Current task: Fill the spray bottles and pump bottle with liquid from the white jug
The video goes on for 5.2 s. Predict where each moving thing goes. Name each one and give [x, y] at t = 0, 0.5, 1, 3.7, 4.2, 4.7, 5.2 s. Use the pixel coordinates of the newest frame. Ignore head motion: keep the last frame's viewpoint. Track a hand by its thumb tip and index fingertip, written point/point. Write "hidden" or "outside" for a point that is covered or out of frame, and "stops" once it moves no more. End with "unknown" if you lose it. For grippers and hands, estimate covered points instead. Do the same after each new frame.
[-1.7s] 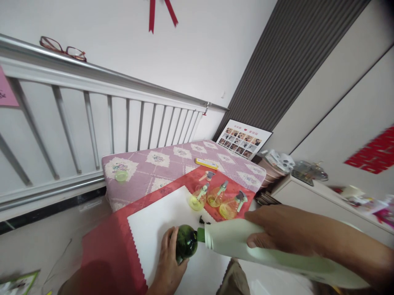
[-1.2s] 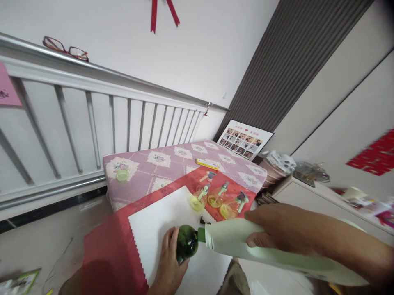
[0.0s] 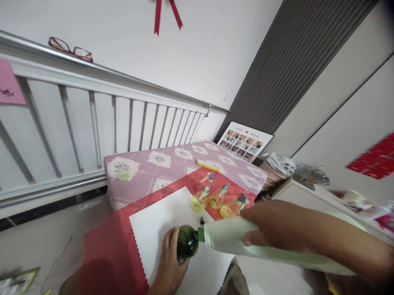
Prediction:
white jug with green spout: [268, 247] [266, 246] [263, 246] [155, 203] [156, 196] [156, 200] [156, 200]
right hand: [250, 238]/[252, 233] [248, 237]/[250, 231] [247, 238]/[248, 231] [158, 212]/[159, 205] [156, 221]/[161, 205] [208, 229]/[205, 216] [207, 224]/[208, 220]

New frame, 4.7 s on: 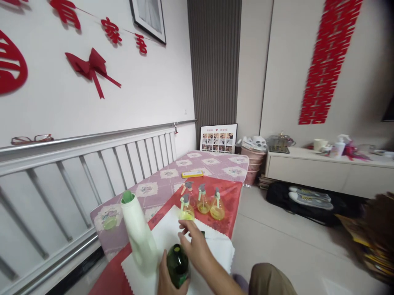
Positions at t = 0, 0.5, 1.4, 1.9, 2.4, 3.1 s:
black pump head with tube: [203, 234] [196, 232] [180, 215] [180, 237] [182, 240] [183, 237]
left hand: [183, 271]/[167, 251] [180, 277]/[164, 252] stops
right hand: [182, 235]/[178, 224] [195, 231]/[196, 228] [175, 223]/[174, 216] [175, 245]/[172, 238] [174, 252]/[170, 236] [172, 254]/[174, 244]

